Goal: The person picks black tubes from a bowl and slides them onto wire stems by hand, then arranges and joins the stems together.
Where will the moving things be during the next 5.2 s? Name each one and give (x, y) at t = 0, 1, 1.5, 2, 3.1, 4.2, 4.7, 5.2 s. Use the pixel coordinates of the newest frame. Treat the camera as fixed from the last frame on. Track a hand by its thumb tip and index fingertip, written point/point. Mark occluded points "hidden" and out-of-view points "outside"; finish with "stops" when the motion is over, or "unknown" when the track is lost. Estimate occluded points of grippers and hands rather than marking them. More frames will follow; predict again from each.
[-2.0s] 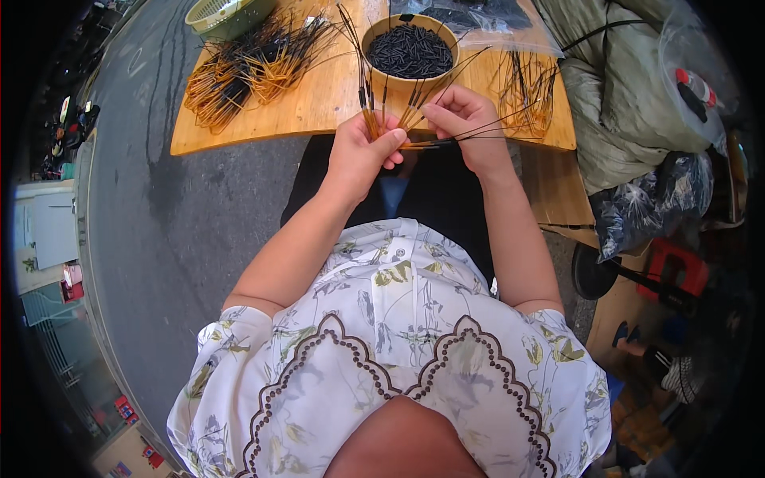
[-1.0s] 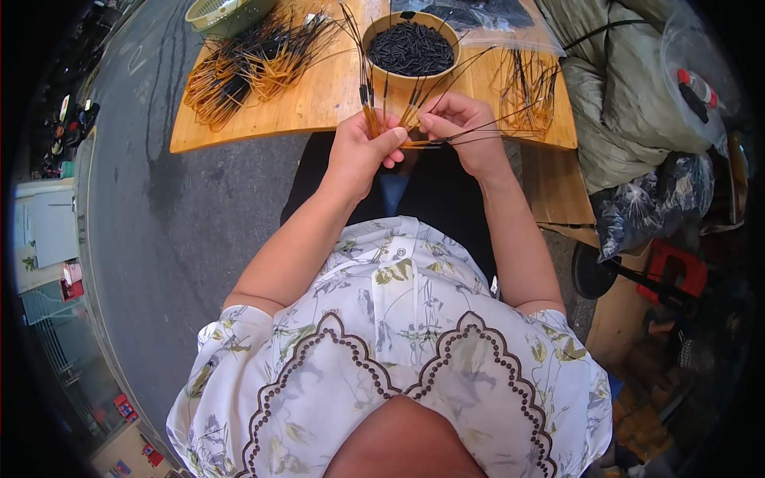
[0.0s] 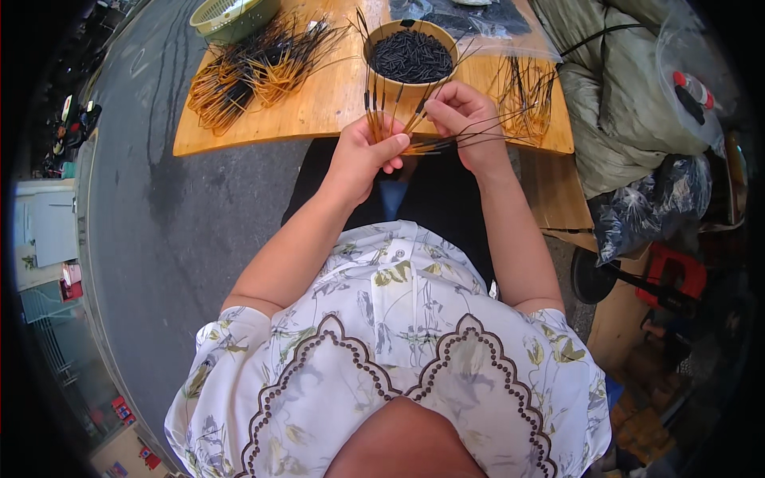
right hand: (429, 105)/(434, 105) (426, 116)/(431, 122) (426, 121)/(429, 123) (426, 118)/(431, 119) (431, 112)/(434, 112) (426, 123)/(429, 125) (434, 131)/(429, 128) (433, 110)/(438, 113)

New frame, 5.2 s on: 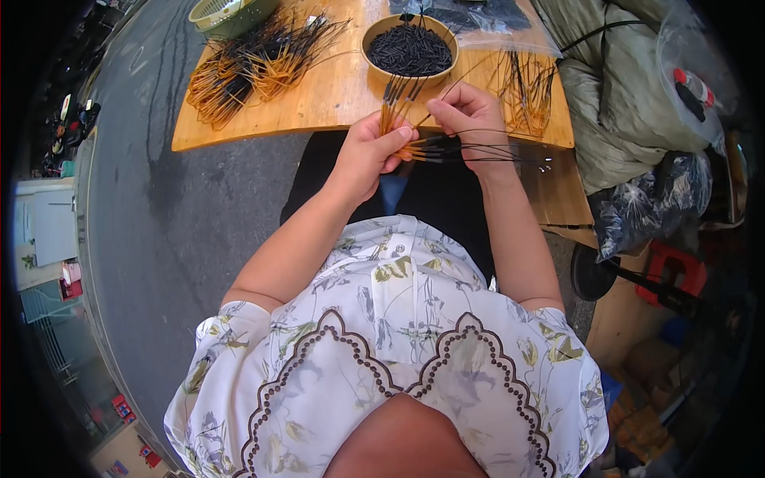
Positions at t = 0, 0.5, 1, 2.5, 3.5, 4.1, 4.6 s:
left hand: (410, 129)/(409, 130) (409, 129)/(409, 130) (409, 133)/(410, 133) (414, 131)/(415, 132) (404, 123)/(411, 133) (411, 128)/(417, 138) (416, 132)/(420, 143)
right hand: (432, 104)/(437, 107) (433, 110)/(429, 104) (430, 112)/(436, 116) (431, 118)/(433, 119) (427, 138)/(425, 129) (432, 100)/(429, 99) (424, 115)/(435, 118)

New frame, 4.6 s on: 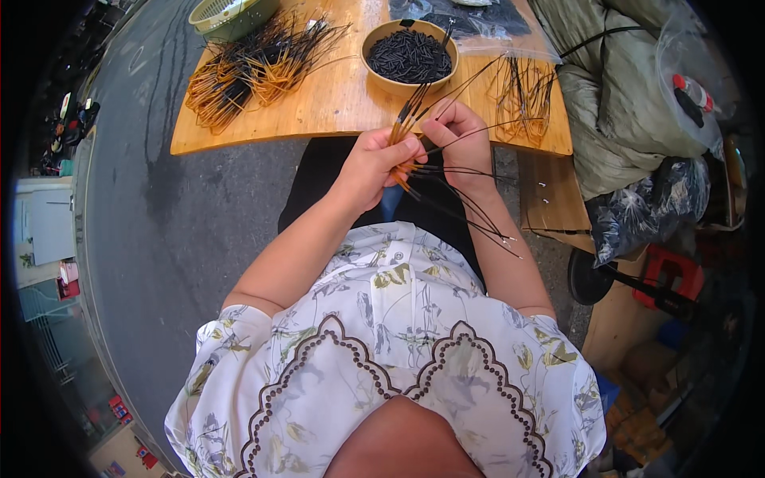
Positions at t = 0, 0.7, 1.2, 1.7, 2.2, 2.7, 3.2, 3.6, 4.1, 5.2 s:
bundle of orange and black wire stems: (406, 148) (404, 149) (404, 150) (405, 154) (406, 155) (401, 150) (397, 142) (414, 140) (396, 148) (388, 154)
left hand: (415, 139)/(418, 150) (413, 135)/(422, 150) (415, 138)/(422, 154) (419, 142)/(424, 158) (419, 142)/(425, 158) (414, 139)/(422, 152) (407, 127)/(418, 134) (416, 130)/(424, 136) (383, 107)/(401, 113) (401, 130)/(409, 144)
right hand: (423, 122)/(434, 125) (434, 109)/(431, 107) (428, 117)/(427, 119) (426, 126)/(426, 128) (426, 133)/(422, 130) (427, 148)/(422, 119) (407, 186)/(415, 114) (428, 141)/(429, 128) (400, 169)/(404, 151) (428, 121)/(429, 127)

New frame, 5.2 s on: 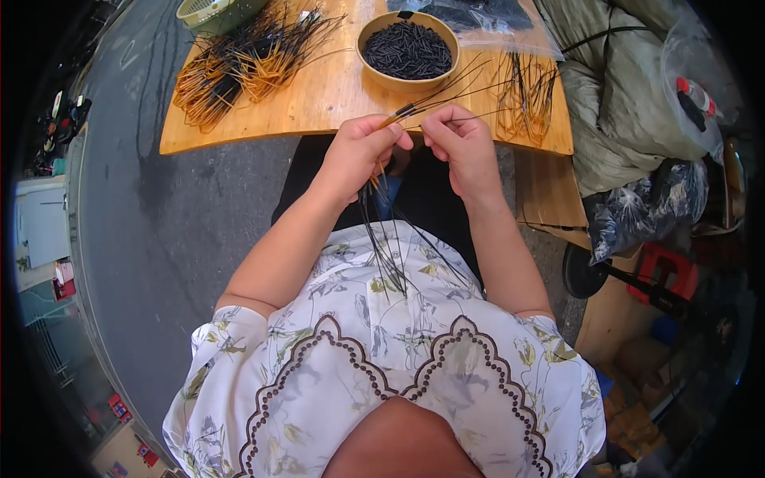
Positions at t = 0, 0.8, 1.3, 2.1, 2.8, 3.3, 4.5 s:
left hand: (399, 128)/(407, 143) (394, 120)/(401, 136) (400, 126)/(405, 144) (393, 124)/(400, 144) (407, 136)/(412, 155) (410, 139)/(413, 158) (412, 132)/(412, 141)
right hand: (427, 119)/(428, 125) (420, 153)/(418, 167) (430, 128)/(429, 136) (455, 113)/(458, 99) (432, 129)/(434, 120) (429, 131)/(428, 121) (452, 118)/(458, 113)

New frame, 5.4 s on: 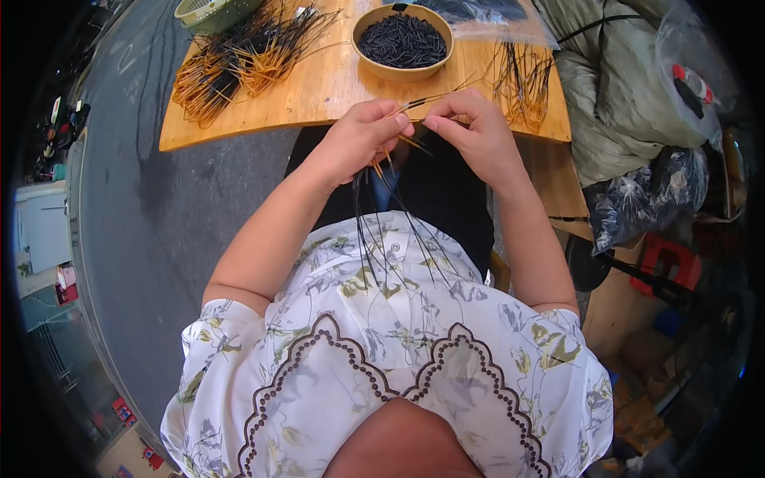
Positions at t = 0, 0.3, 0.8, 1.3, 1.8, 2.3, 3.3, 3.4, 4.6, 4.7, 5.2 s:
left hand: (406, 116)/(408, 131) (409, 116)/(409, 130) (410, 118)/(412, 131) (409, 117)/(410, 131) (410, 125)/(410, 138) (409, 122)/(410, 139) (408, 122)/(410, 142) (408, 123)/(410, 142) (417, 134)/(415, 156) stops
right hand: (433, 122)/(435, 122) (431, 124)/(434, 129) (434, 126)/(435, 128) (432, 125)/(428, 128) (428, 133)/(427, 137) (436, 135)/(440, 131) (440, 115)/(441, 106) (440, 114)/(440, 105) (432, 122)/(439, 118) stops

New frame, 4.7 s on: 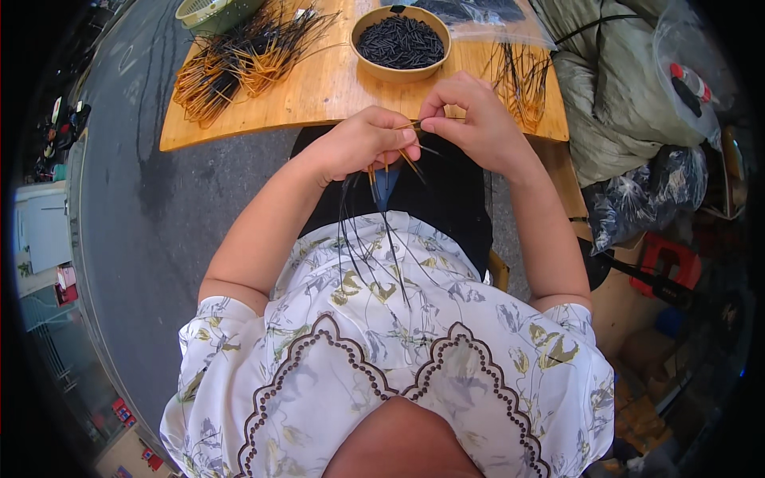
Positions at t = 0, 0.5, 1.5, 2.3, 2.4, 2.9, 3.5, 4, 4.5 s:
left hand: (415, 134)/(413, 156) (419, 135)/(417, 157) (415, 135)/(411, 156) (417, 136)/(415, 158) (418, 137)/(416, 158) (418, 138)/(415, 160) (418, 137)/(415, 159) (402, 117)/(405, 137) (408, 120)/(410, 142)
right hand: (428, 122)/(436, 118) (429, 123)/(435, 119) (430, 120)/(438, 128) (429, 124)/(437, 123) (431, 127)/(437, 121) (434, 131)/(439, 124) (433, 127)/(436, 122) (449, 118)/(452, 109) (440, 122)/(443, 120)

